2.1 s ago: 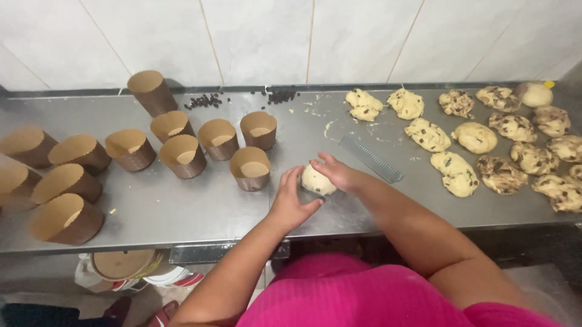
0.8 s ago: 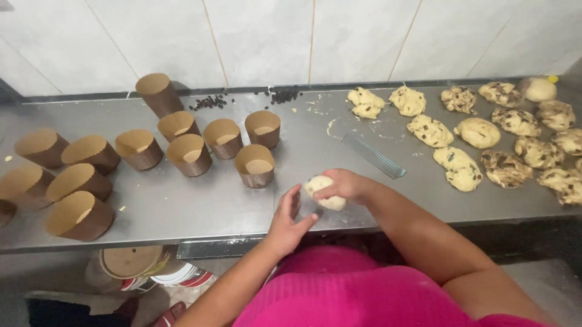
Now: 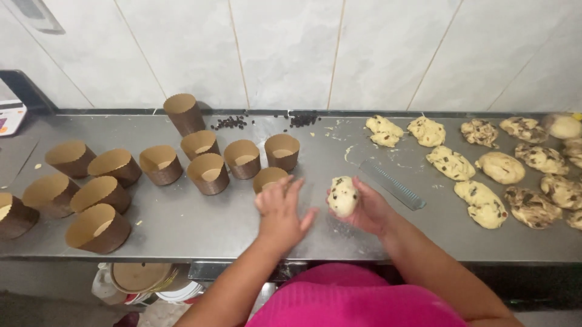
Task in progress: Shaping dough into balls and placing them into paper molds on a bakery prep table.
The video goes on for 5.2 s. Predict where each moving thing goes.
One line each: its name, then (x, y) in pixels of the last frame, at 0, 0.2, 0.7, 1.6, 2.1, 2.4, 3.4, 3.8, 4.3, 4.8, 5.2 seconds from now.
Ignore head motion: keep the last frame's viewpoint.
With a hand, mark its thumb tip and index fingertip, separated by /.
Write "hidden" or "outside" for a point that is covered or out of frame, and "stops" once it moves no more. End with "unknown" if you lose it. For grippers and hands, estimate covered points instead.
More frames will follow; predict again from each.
pale dough ball with fruit bits: (342, 196) (318, 176) (267, 210) (263, 219) (248, 223) (232, 220) (173, 207) stops
brown paper mold: (270, 181) (271, 191) (257, 219) (252, 219) (243, 223) (241, 224) (174, 207) stops
pale dough ball with fruit bits: (384, 131) (384, 131) (384, 131) (384, 131) (384, 131) (384, 131) (379, 132) (347, 141) (352, 187) (351, 200) (328, 220)
left hand: (315, 211)/(301, 180) (265, 208)/(264, 207) (251, 230)/(252, 233) (255, 241)/(254, 235) (262, 247)/(229, 199) (263, 247)/(230, 202) (202, 225)/(173, 223) (234, 240)/(225, 236) (364, 206)/(340, 167) (358, 219)/(351, 197) (340, 258)/(318, 215)
right hand: (352, 178)/(332, 184) (315, 185)/(318, 158) (267, 221)/(254, 206) (258, 217)/(262, 211) (242, 232)/(249, 228) (218, 232)/(225, 231) (370, 133)/(393, 134) (343, 149)/(350, 133) (375, 197)/(379, 178) (348, 196)/(359, 178) (320, 228)/(328, 221)

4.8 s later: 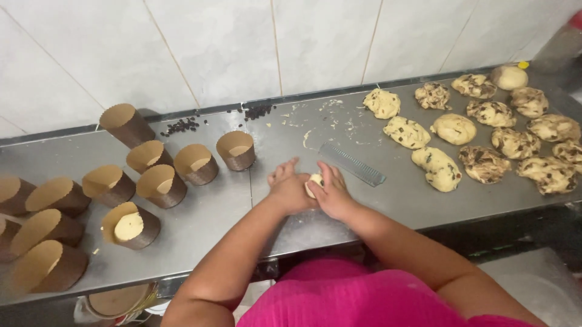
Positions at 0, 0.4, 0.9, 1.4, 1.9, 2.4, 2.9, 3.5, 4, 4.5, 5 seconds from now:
pale dough ball with fruit bits: (314, 185) (291, 209) (322, 182) (321, 180) (326, 181) (310, 175) (330, 181) (312, 168) (305, 199) (359, 196) (312, 208)
left hand: (321, 204)/(314, 183) (307, 246)/(280, 208) (328, 195)/(318, 174) (314, 199)/(322, 149) (329, 200)/(325, 170) (304, 186)/(301, 137) (337, 197)/(333, 168) (296, 198)/(288, 181) (325, 225)/(297, 190) (357, 217)/(351, 193) (312, 239)/(300, 190)
right hand: (309, 182)/(319, 162) (285, 220)/(293, 210) (352, 176)/(363, 160) (318, 192)/(317, 172) (333, 188)/(336, 181) (311, 190)/(319, 172) (348, 191)/(370, 164) (305, 158)/(315, 154) (304, 216)/(307, 196) (366, 198)/(373, 191) (316, 224)/(315, 196)

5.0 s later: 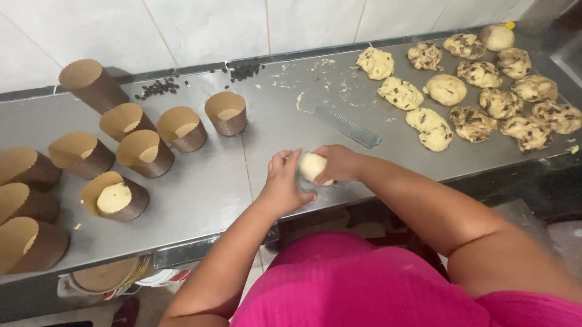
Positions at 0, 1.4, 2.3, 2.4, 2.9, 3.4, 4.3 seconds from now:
pale dough ball with fruit bits: (315, 168) (301, 169) (301, 174) (307, 171) (311, 166) (280, 138) (176, 191)
brown paper mold: (145, 153) (145, 153) (145, 153) (145, 153) (145, 153) (141, 151) (193, 195)
left hand: (314, 199)/(298, 151) (308, 188)/(295, 160) (315, 201)/(294, 155) (317, 197)/(292, 156) (327, 184)/(293, 148) (194, 157)/(167, 128) (185, 216)/(191, 214)
right hand: (314, 185)/(311, 158) (314, 130)/(318, 123) (290, 186)/(295, 173) (301, 171)/(301, 148) (306, 171)/(309, 156) (289, 115)/(271, 127) (198, 205)/(175, 177)

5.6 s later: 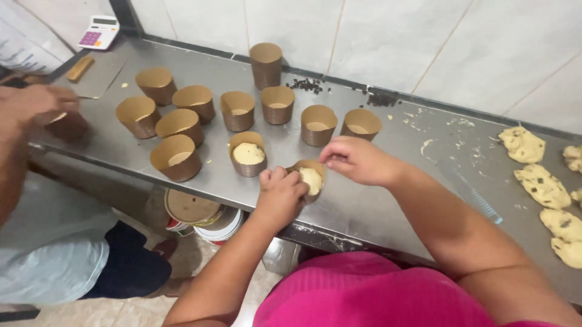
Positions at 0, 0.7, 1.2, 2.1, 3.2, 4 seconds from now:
brown paper mold: (306, 180) (283, 146) stops
pale dough ball with fruit bits: (522, 144) (522, 144) (523, 144) (429, 185) (440, 194) (427, 196)
left hand: (302, 203)/(302, 196) (342, 219)/(336, 200) (337, 218)/(337, 213) (344, 207)/(343, 199) (415, 231)/(434, 212) (425, 213)/(436, 174)
right hand: (327, 164)/(324, 161) (561, 144)/(570, 143) (516, 122)/(532, 134) (427, 178)/(451, 159) (440, 184)/(443, 187) (421, 204)/(435, 194)

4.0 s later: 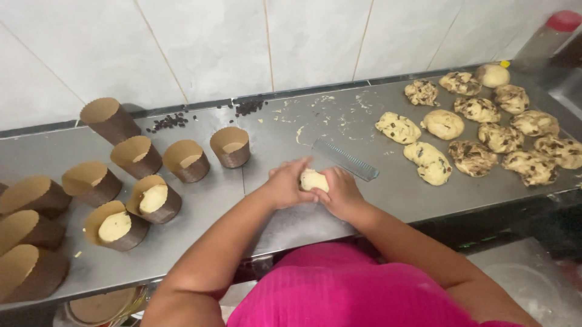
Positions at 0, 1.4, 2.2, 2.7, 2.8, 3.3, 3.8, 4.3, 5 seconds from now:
pale dough ball with fruit bits: (314, 181) (278, 180) (300, 172) (302, 179) (297, 180) (295, 203) (309, 182) (293, 173) (309, 181)
left hand: (315, 199)/(311, 159) (277, 217)/(258, 191) (307, 180)/(295, 161) (298, 204)/(280, 171) (289, 214)/(271, 184) (314, 231)/(288, 186) (317, 199)/(299, 176) (301, 188)/(277, 153) (324, 212)/(300, 171)
right hand: (312, 191)/(321, 176) (272, 197)/(274, 171) (334, 183)/(338, 169) (305, 176)/(310, 171) (294, 180)/(305, 165) (298, 222)/(291, 202) (319, 186)/(329, 154) (290, 170)/(304, 159) (309, 198)/(314, 171)

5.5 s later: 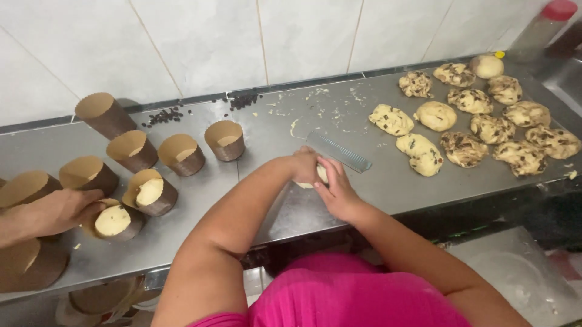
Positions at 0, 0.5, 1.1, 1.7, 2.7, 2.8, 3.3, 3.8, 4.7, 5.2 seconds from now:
pale dough ball with fruit bits: (315, 176) (289, 164) (316, 178) (315, 185) (290, 175) (296, 176) (302, 168) (292, 182) (340, 193) (284, 207)
left hand: (327, 188)/(325, 164) (297, 208)/(269, 177) (323, 206)/(300, 162) (323, 210)/(307, 155) (287, 187)/(264, 161) (299, 201)/(284, 159) (306, 179)/(292, 135) (295, 207)/(279, 183) (347, 218)/(330, 181) (292, 201)/(284, 185)
right hand: (317, 182)/(321, 156) (276, 148)/(283, 148) (321, 187)/(333, 152) (309, 176)/(315, 166) (288, 182)/(292, 164) (298, 179)/(304, 154) (297, 159)/(303, 150) (292, 197)/(296, 175) (332, 199)/(332, 184) (288, 196)/(278, 186)

